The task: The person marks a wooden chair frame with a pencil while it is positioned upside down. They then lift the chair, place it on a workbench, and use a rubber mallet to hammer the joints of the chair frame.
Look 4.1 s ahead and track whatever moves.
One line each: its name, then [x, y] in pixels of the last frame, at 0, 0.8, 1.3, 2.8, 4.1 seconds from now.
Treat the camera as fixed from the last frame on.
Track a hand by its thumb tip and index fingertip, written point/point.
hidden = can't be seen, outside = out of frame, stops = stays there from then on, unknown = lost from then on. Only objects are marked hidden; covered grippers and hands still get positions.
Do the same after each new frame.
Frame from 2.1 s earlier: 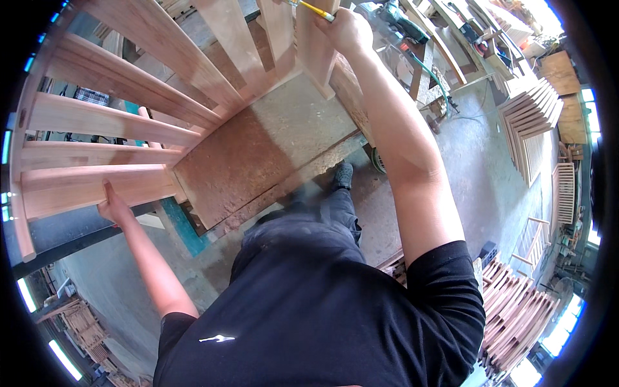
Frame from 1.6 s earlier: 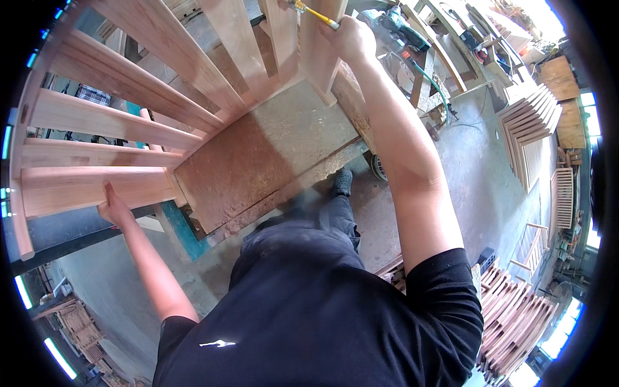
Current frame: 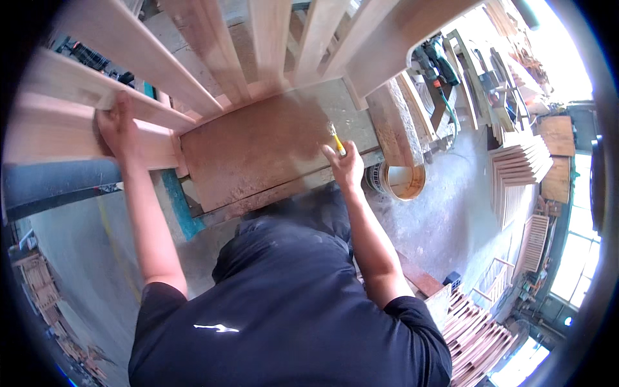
slatted wooden chair frame: [213, 53] [227, 10] [202, 26] [210, 9] [192, 21]
yellow toothbrush: [338, 141] [378, 24] [378, 16] [372, 13] [398, 97]
left hand: [125, 94]/[117, 91] [121, 102]/[124, 104] [129, 96]/[130, 99] [116, 95]/[113, 93] [124, 86]/[122, 84]
right hand: [330, 144]/[342, 144] [367, 10]/[352, 16] [365, 3]/[350, 8] outside/[345, 9] [392, 89]/[383, 92]

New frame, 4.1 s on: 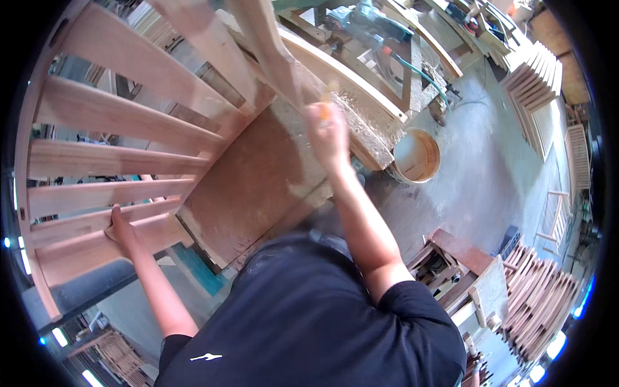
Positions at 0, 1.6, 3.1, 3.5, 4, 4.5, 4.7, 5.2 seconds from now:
slatted wooden chair frame: [135, 131] [158, 149] [159, 120] [164, 109] [161, 109] [166, 113] stops
yellow toothbrush: [326, 108] [387, 88] outside outside outside stops
left hand: [115, 207]/[114, 203] [122, 201]/[124, 203] [127, 196]/[125, 193] stops
right hand: [309, 107]/[309, 110] [375, 109]/[369, 108] outside [291, 1]/outside [278, 8]/[293, 5] [280, 8]/[298, 6] stops

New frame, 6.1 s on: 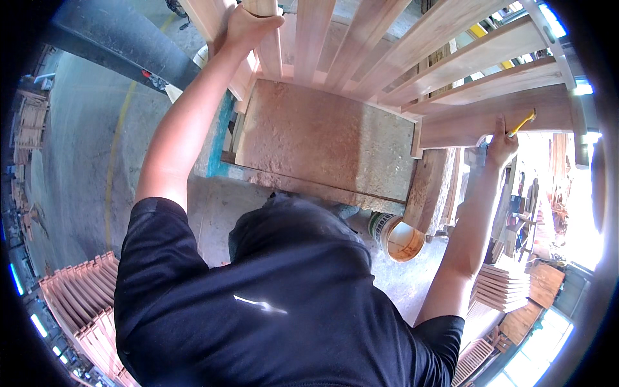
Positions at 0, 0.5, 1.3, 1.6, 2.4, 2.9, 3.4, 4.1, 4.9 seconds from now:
slatted wooden chair frame: [401, 46] [399, 50] [383, 60] [382, 55] [382, 51] [390, 43] [376, 27] [374, 23] [362, 54]
yellow toothbrush: [521, 125] [516, 125] [402, 140] [400, 133] [395, 135] [319, 122] [262, 92] [259, 88] [352, 175]
left hand: [281, 19]/[273, 15] [284, 22]/[275, 18] [272, 16]/[265, 14] [269, 19]/[260, 16] [270, 17]/[264, 18] [282, 23]/[275, 21] [283, 24]/[274, 22] stops
right hand: [499, 114]/[499, 124] [499, 127]/[498, 135] [397, 145]/[392, 145] [399, 137]/[395, 137] [396, 140]/[395, 138] [326, 130]/[320, 135] [262, 97]/[262, 106] [268, 90]/[268, 90] [361, 193]/[357, 197]

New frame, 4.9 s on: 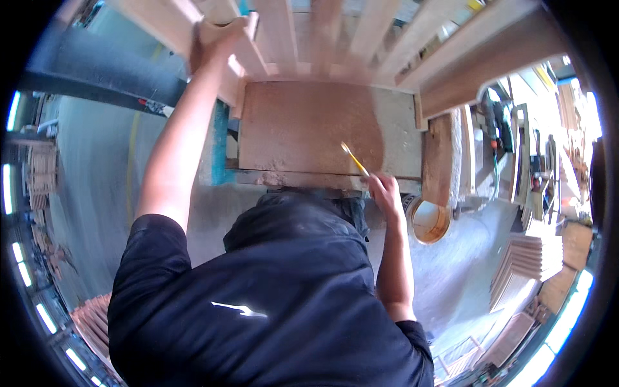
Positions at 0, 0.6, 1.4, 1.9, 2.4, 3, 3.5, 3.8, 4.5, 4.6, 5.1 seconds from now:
slatted wooden chair frame: [329, 34] [396, 33] [396, 33] [396, 33] [396, 33] [358, 21] [356, 16] [338, 4] [383, 34] [380, 56] [389, 71]
yellow toothbrush: [356, 161] [425, 238] [409, 210] [422, 217] [466, 244] [501, 157] [475, 98] [461, 107] [544, 72] [531, 72] [489, 42]
left hand: [242, 22]/[234, 27] [457, 201]/[464, 175] [452, 201]/[449, 180] [446, 201]/[452, 188] [435, 216]/[446, 186] [233, 42]/[211, 30] [243, 35]/[228, 32] [249, 53]/[221, 55] outside/[184, 3] [196, 15]/[185, 19] [211, 50]/[208, 56]
right hand: [369, 177]/[366, 182] [424, 247]/[421, 244] [410, 213]/[405, 214] [422, 231]/[421, 228] [447, 246]/[446, 242] [488, 144]/[489, 134] [460, 91]/[466, 95] [449, 94]/[452, 101] [527, 76]/[526, 84] [513, 85]/[518, 89] [496, 78]/[497, 82]

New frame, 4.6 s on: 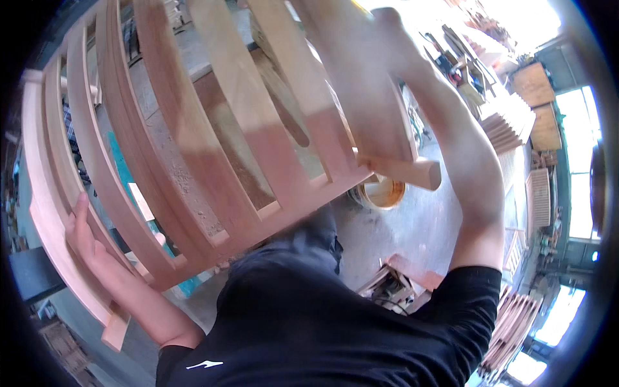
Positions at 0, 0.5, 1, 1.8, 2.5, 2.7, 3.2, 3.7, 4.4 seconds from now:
slatted wooden chair frame: [203, 140] [214, 149] [219, 142] [227, 166] [205, 154] [209, 149] [199, 141] [210, 155] [202, 164]
yellow toothbrush: [362, 8] [298, 21] [455, 112] [384, 183] [199, 303] [164, 313] [177, 332] [340, 223] [289, 258]
left hand: [82, 196]/[80, 196] [111, 206]/[114, 207] [131, 211]/[106, 207] [256, 237]/[210, 207] [257, 247]/[245, 229] [260, 254]/[247, 235] [259, 251]/[248, 234] [261, 248]/[246, 238] [168, 287]/[166, 283]
right hand: [350, 40]/[360, 36] [327, 50]/[334, 50] [457, 126]/[444, 131] [399, 212]/[401, 198] [246, 314]/[229, 303] [204, 323]/[180, 314] [209, 330]/[199, 321] [355, 249]/[338, 248] [317, 277]/[310, 274]

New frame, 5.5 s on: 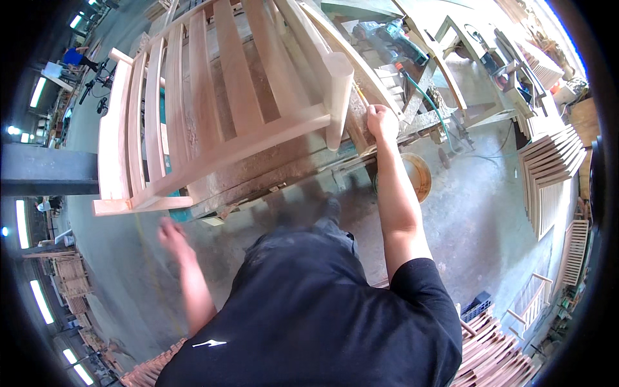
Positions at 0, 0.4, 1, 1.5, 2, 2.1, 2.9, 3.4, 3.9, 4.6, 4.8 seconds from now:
slatted wooden chair frame: [208, 102] [208, 102] [194, 95] [231, 91] [213, 92] [214, 81] [205, 109] outside hidden hidden hidden
left hand: [164, 217]/[173, 226] [140, 160]/[129, 154] [131, 155]/[114, 149] [173, 86]/[158, 80] [168, 105]/[159, 103] [161, 111]/[153, 106] [124, 231]/[111, 215] [95, 250]/[75, 188] unknown
right hand: [370, 105]/[372, 109] [392, 77]/[381, 73] [336, 49]/[361, 27] [343, 53]/[346, 47] [339, 85]/[339, 76] [352, 115]/[355, 105] [387, 237]/[396, 224] [534, 280]/[547, 271] unknown

